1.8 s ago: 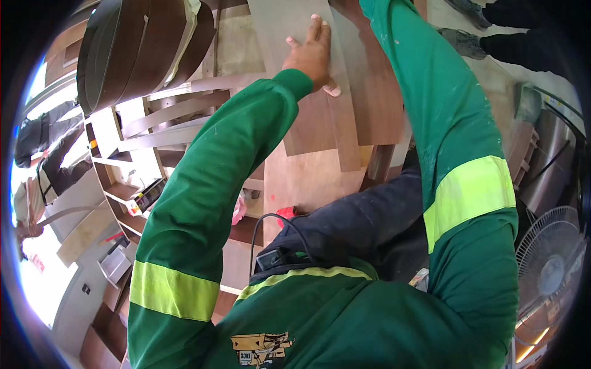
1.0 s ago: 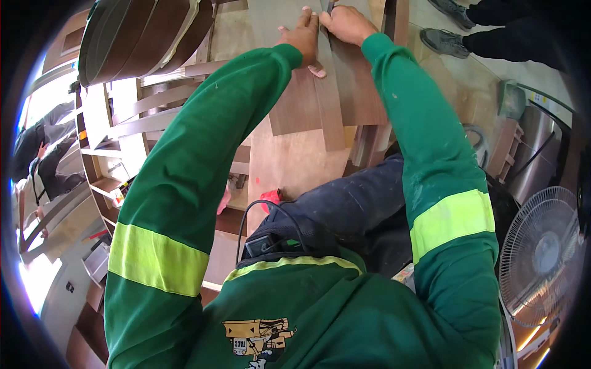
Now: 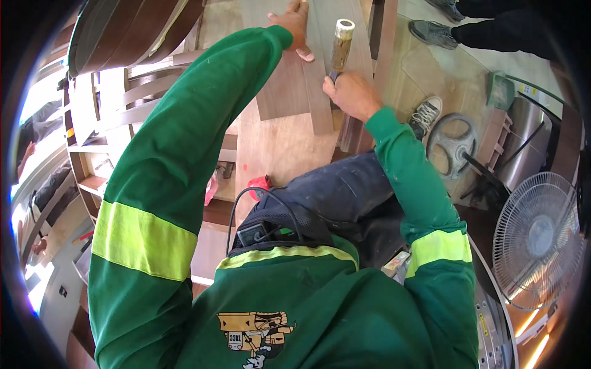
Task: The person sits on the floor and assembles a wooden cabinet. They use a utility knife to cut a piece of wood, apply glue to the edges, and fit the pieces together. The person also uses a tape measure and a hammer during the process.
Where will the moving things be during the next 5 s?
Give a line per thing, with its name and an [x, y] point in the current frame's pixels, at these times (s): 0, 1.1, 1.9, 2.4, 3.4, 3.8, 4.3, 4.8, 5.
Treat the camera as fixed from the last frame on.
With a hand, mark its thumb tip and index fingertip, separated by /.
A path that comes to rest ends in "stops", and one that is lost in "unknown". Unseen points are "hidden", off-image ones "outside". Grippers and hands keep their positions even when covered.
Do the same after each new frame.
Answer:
long wooden straightedge strip: hidden [308, 1] [298, 4] [305, 9] [311, 33] [310, 41] [303, 48] [309, 56] [322, 63]
wooden-handled chisel: [338, 60] outside outside outside [331, 10] [335, 28] [343, 61] [352, 92] [354, 126]
right hand: [326, 81]/[339, 92] outside outside outside [318, 32]/[329, 39] [322, 50]/[337, 59] [327, 81]/[341, 90] [333, 101]/[343, 113] [331, 134]/[340, 141]

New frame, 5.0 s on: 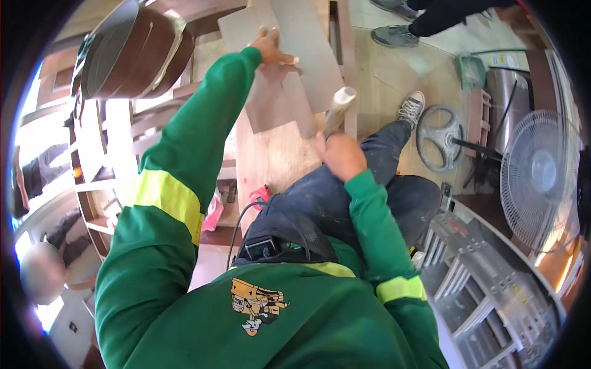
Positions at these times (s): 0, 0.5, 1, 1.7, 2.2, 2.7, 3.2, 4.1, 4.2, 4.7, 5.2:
brown wood-grain laminate sheet: [288, 55] [288, 55] [285, 57] [316, 51] [391, 92] [432, 161] [424, 218] [433, 240] [428, 249] [397, 129] [375, 101]
long wooden straightedge strip: [284, 55] [281, 65] [212, 101] [215, 100] [315, 237] stops
wooden-handled chisel: [332, 120] [282, 153] [287, 151] stops
left hand: [293, 64]/[270, 30] [271, 43]/[239, 27] [220, 129]/[187, 102] [239, 93]/[211, 67] [297, 51]/[286, 26] [398, 89]/[384, 60] [540, 190]/[504, 130] [546, 213]/[504, 162] [530, 263]/[504, 209] [504, 66]/[470, 48] [376, 104]/[369, 73]
right hand: [318, 138]/[328, 145] [303, 164]/[304, 163] [338, 83]/[361, 78] [360, 77]/[367, 82] [405, 183]/[403, 184] [460, 232]/[470, 180] [454, 257]/[466, 185] [441, 273]/[462, 196] [444, 264]/[460, 197] [478, 130]/[468, 99] [411, 64]/[419, 66]

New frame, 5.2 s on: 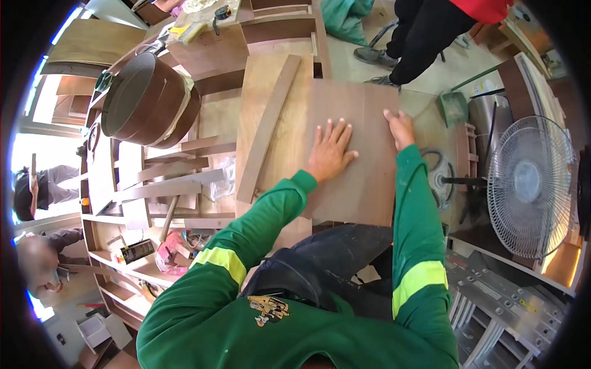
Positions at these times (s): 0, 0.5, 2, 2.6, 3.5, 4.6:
brown wood-grain laminate sheet: [356, 152] [376, 125] [363, 122] [359, 128] [405, 103] [346, 131]
long wooden straightedge strip: [266, 125] [266, 125] [266, 125] [266, 125] [266, 125] [308, 116]
wooden-handled chisel: [278, 205] [278, 205] [251, 169] [237, 198] [249, 112] [283, 129]
left hand: [355, 155]/[347, 126] [293, 121]/[279, 101] [252, 179]/[246, 174] [245, 192]/[242, 203] [258, 111]/[247, 121] [295, 137]/[271, 128]
right hand: [386, 111]/[395, 111] [415, 92]/[424, 94] [427, 76]/[423, 76] [411, 77]/[410, 79] [463, 93]/[462, 94] [380, 89]/[391, 88]

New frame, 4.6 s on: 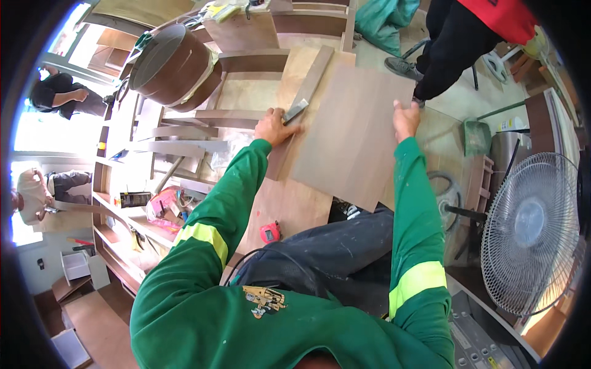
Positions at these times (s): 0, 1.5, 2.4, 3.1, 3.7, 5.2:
brown wood-grain laminate sheet: [356, 134] [336, 135] [333, 140] [333, 138] [339, 139] [334, 134]
long wooden straightedge strip: [301, 103] [335, 126] [330, 139] [331, 141] [336, 140] [332, 134]
wooden-handled chisel: [289, 116] [326, 147] [302, 103] [304, 108] [308, 107] [303, 109]
left hand: [300, 127]/[282, 114] [336, 157]/[318, 144] [314, 111]/[300, 104] [313, 116]/[301, 102] stops
right hand: [398, 100]/[410, 101] [368, 104]/[379, 100] [303, 203]/[325, 194] [311, 204]/[334, 204] [366, 179]/[380, 184] [309, 201]/[330, 200]

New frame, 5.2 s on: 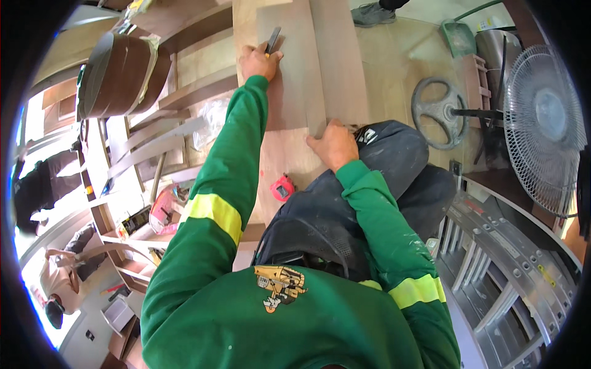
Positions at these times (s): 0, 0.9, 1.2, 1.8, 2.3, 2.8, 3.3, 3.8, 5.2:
left hand: [279, 55]/[267, 44] [282, 56]/[266, 43] [278, 56]/[263, 43] [279, 53]/[263, 42] [282, 51]/[264, 39] [282, 51]/[263, 39] [282, 54]/[267, 41] [282, 54]/[266, 42] [273, 57]/[252, 59]
right hand: [311, 140]/[334, 132] [311, 135]/[332, 125] [353, 88]/[377, 89] [356, 86]/[366, 87] [357, 82]/[367, 82] [356, 84]/[369, 83] [306, 103]/[326, 86] [309, 104]/[326, 89] [311, 101]/[325, 86]

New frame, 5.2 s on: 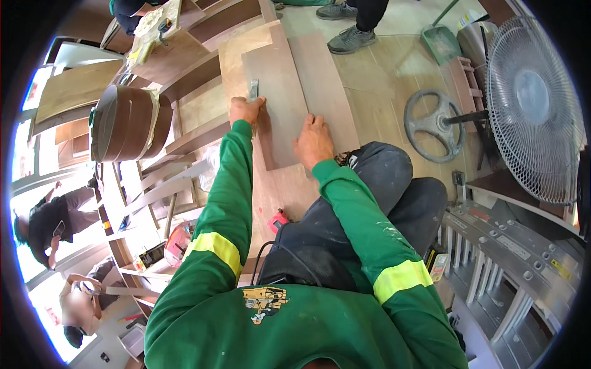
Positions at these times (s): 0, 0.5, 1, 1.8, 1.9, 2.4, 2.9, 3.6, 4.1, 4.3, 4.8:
long wooden straightedge strip: [293, 94] [293, 94] [293, 96] [293, 97] [292, 98] [294, 97] [295, 99] [300, 108] [300, 108] [300, 108] [295, 96]
wooden-handled chisel: [253, 98] [248, 109] [244, 105] [245, 106] [244, 106] [244, 107] [245, 107] [249, 100] [250, 99] [248, 99] [251, 92]
right hand: [300, 138]/[312, 121] [302, 137]/[309, 119] [300, 136]/[310, 119] [299, 136]/[309, 121] [298, 137]/[309, 122] [297, 137]/[310, 122] [298, 138]/[310, 120] [350, 124]/[364, 124] [348, 128]/[356, 127] [340, 128]/[359, 115] [296, 136]/[313, 122]

